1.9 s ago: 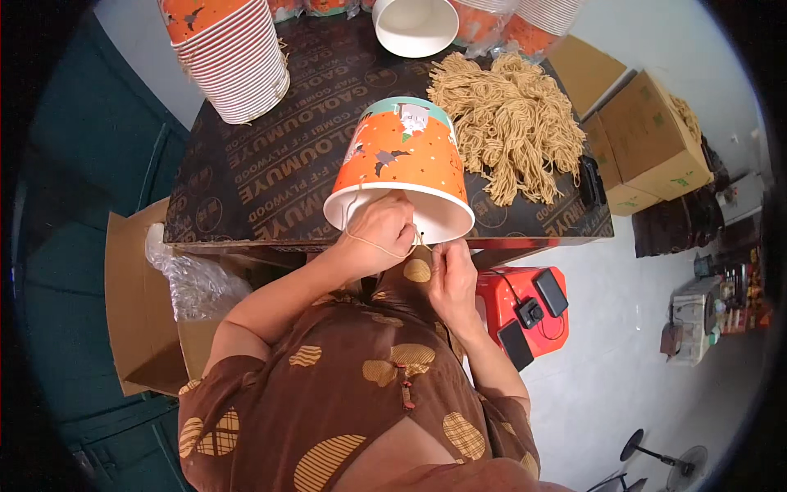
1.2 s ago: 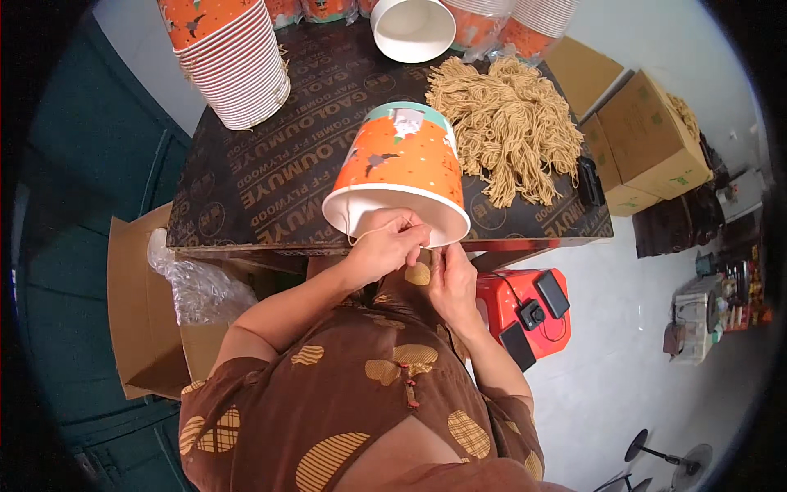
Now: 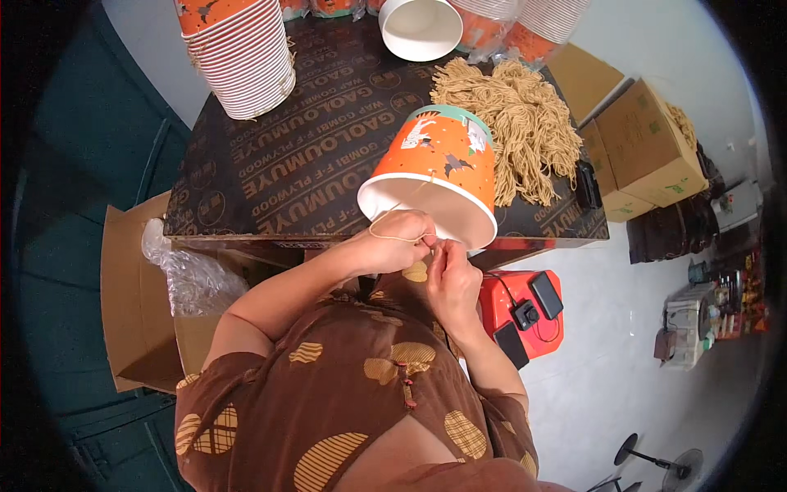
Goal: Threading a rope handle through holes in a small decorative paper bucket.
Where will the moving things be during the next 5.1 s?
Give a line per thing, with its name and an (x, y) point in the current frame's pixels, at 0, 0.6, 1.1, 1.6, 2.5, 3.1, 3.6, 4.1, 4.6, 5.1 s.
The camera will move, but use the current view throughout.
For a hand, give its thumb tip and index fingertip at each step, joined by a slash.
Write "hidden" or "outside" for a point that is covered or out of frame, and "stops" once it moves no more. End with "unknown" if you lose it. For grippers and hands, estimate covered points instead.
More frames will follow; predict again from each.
orange Halloween paper bucket: (433, 176) (434, 176) (427, 174) (425, 172) (422, 170) stops
tan rope handle: (374, 232) (375, 242) (378, 231) (381, 228) (374, 232) (376, 242) (374, 245) (372, 244) (372, 243) (377, 250)
left hand: (427, 247)/(425, 240) (425, 243)/(424, 239) (426, 237)/(421, 238) (423, 235)/(418, 237) (414, 228)/(421, 225) (411, 240)/(410, 240) stops
right hand: (434, 248)/(442, 247) (435, 246)/(440, 233) (436, 259)/(442, 256) (431, 250)/(434, 242) (428, 242)/(430, 243) (428, 246)/(432, 243) (426, 244)/(433, 243) (424, 246)/(429, 239) (420, 248)/(426, 239) (423, 241)/(423, 241)

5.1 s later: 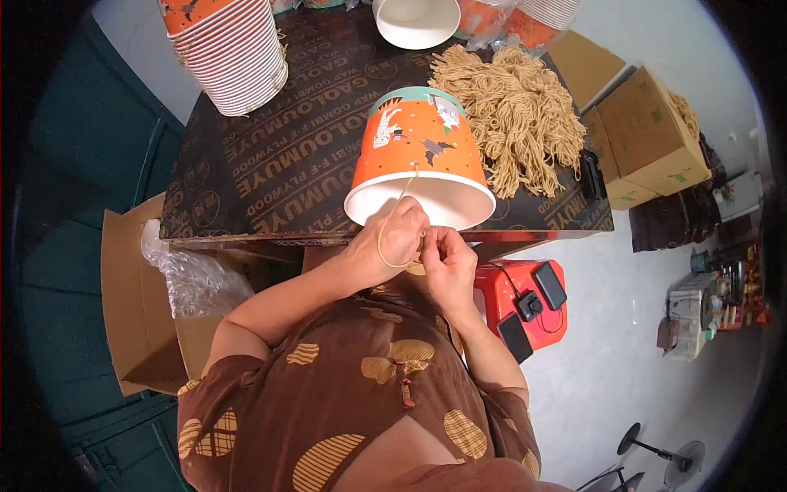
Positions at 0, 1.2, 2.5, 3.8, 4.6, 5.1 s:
orange Halloween paper bucket: (419, 159) (413, 159) (406, 159) (361, 211) (90, 80) outside
tan rope handle: (380, 247) (375, 242) (351, 244) hidden hidden hidden
left hand: (413, 233)/(418, 227) (410, 234)/(410, 232) (406, 262)/(426, 251) (300, 200)/(307, 148) unknown
right hand: (427, 236)/(426, 236) (434, 247)/(435, 240) (439, 240)/(447, 250) (437, 244)/(436, 229) (478, 193)/(474, 190) (470, 199)/(468, 198)

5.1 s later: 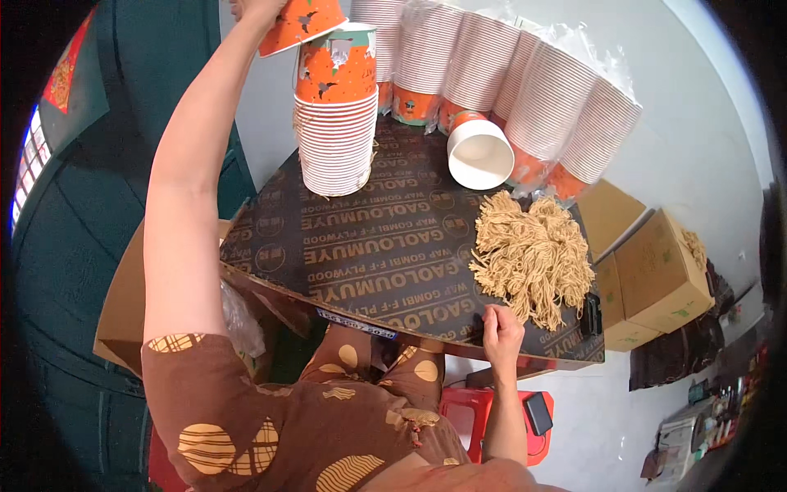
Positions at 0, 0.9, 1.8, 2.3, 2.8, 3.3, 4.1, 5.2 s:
orange Halloween paper bucket: (301, 22) (346, 56) (345, 71) stops
orange Halloween paper bucket: (481, 157) (481, 157) (481, 157) (484, 158) (484, 160) (481, 162) (495, 178) (422, 245)
left hand: outside (351, 32)/(356, 21) (443, 130)/(439, 126) (465, 142)/(464, 134) (462, 140)/(461, 136) (461, 140)/(461, 132) (475, 156)/(468, 152) (380, 243)/(369, 248)
right hand: (491, 311)/(489, 309) (488, 314)/(487, 313) (487, 313)/(486, 314) (482, 317)/(483, 316) (483, 317)/(483, 316) (482, 319)/(483, 317) (482, 318)/(483, 316) (535, 315)/(536, 314)

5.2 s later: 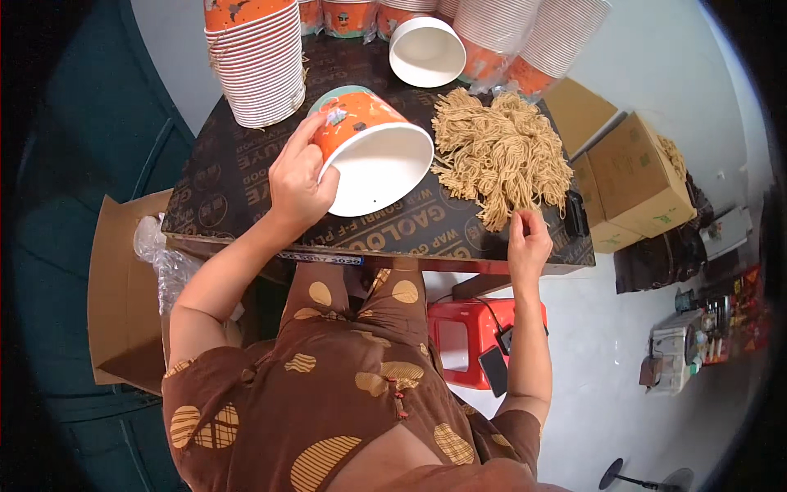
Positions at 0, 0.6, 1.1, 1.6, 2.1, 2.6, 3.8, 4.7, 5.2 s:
orange Halloween paper bucket: (368, 150) (376, 149) (374, 149) (374, 150) (375, 150) (388, 165) (393, 203) (403, 202) (403, 202)
tan rope handle: hidden hidden hidden (458, 236) (437, 268) (455, 246) (430, 290) (420, 300) (425, 295)
left hand: (324, 161)/(312, 169) (337, 198)/(314, 198) (334, 199)/(314, 201) (337, 204)/(319, 212) (335, 202)/(322, 216) (323, 181)/(330, 207) (338, 259)/(328, 268) (365, 252)/(374, 267) (365, 250)/(379, 257)
right hand: (516, 215)/(517, 214) (524, 181)/(523, 176) (517, 177)/(518, 175) (447, 262)/(446, 259) (385, 294)/(387, 291) (456, 250)/(452, 244) (420, 299)/(413, 288) (399, 313)/(384, 299) (403, 316)/(383, 301)

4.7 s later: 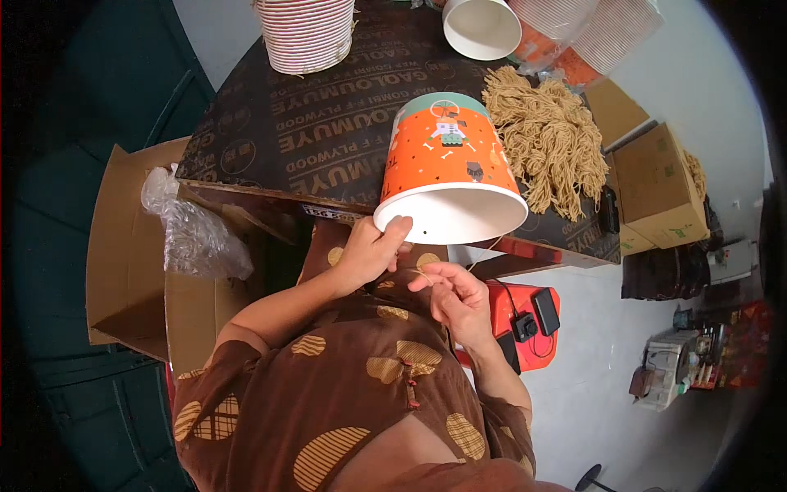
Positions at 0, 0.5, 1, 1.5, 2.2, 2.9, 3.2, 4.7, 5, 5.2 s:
orange Halloween paper bucket: (449, 170) (450, 169) (448, 168) (449, 168) (448, 168) (401, 154) (413, 161) (414, 167) (399, 167) (416, 164)
tan rope handle: (460, 273) (464, 268) (450, 271) (441, 262) (466, 266) (491, 246) (488, 238) (499, 237) stops
left hand: (406, 217)/(410, 234) (407, 215)/(418, 224) (406, 213)/(416, 226) (406, 214)/(416, 227) (405, 208)/(416, 236) (399, 206)/(403, 258) (401, 215)/(405, 269) (406, 221)/(412, 276) (407, 220)/(430, 270) (409, 217)/(427, 256)
right hand: (436, 285)/(422, 269) (438, 289)/(421, 271) (431, 277)/(433, 267) (423, 274)/(429, 267) (432, 277)/(435, 278) (486, 262)/(487, 258) (458, 253)/(463, 254) (447, 248)/(448, 242) (449, 244)/(449, 236) (454, 239)/(449, 239)

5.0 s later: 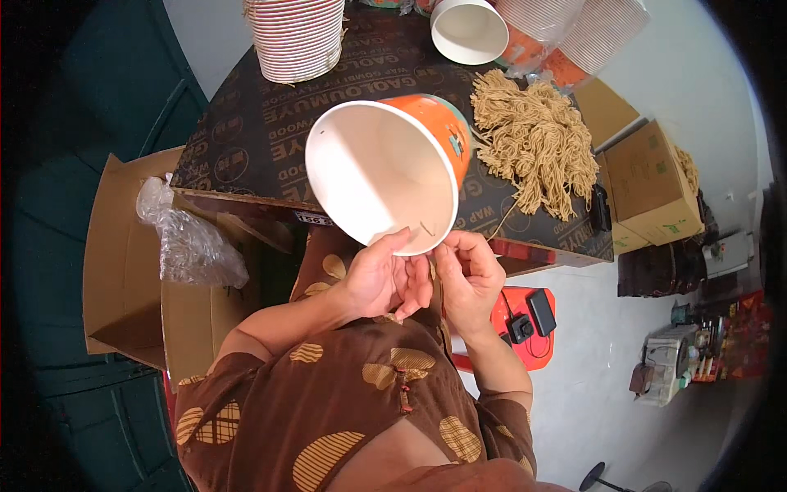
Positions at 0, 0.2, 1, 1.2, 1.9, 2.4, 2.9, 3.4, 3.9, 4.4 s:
orange Halloween paper bucket: (389, 172) (406, 168) (431, 167) (427, 164) (426, 161) (435, 162) (437, 159) (443, 156) (438, 153) (440, 144)
tan rope handle: (492, 236) (489, 241) (474, 245) (474, 246) (475, 247) (481, 242) (488, 238) (490, 235) (485, 224) (480, 226)
left hand: (398, 224)/(422, 272) (400, 221)/(420, 259) (414, 257)/(420, 246) (412, 240)/(416, 231) (413, 223)/(416, 216) (411, 226)/(414, 221) (441, 222)/(433, 225) (445, 212)/(434, 213) (448, 209)/(438, 213) (452, 198)/(440, 212)
right hand: (441, 246)/(439, 238) (445, 241)/(441, 242) (431, 234)/(426, 248) (431, 233)/(426, 246) (427, 229)/(424, 246) (438, 226)/(435, 245) (448, 224)/(442, 243) (456, 220)/(441, 236) (477, 213)/(464, 234) (465, 219)/(467, 230)

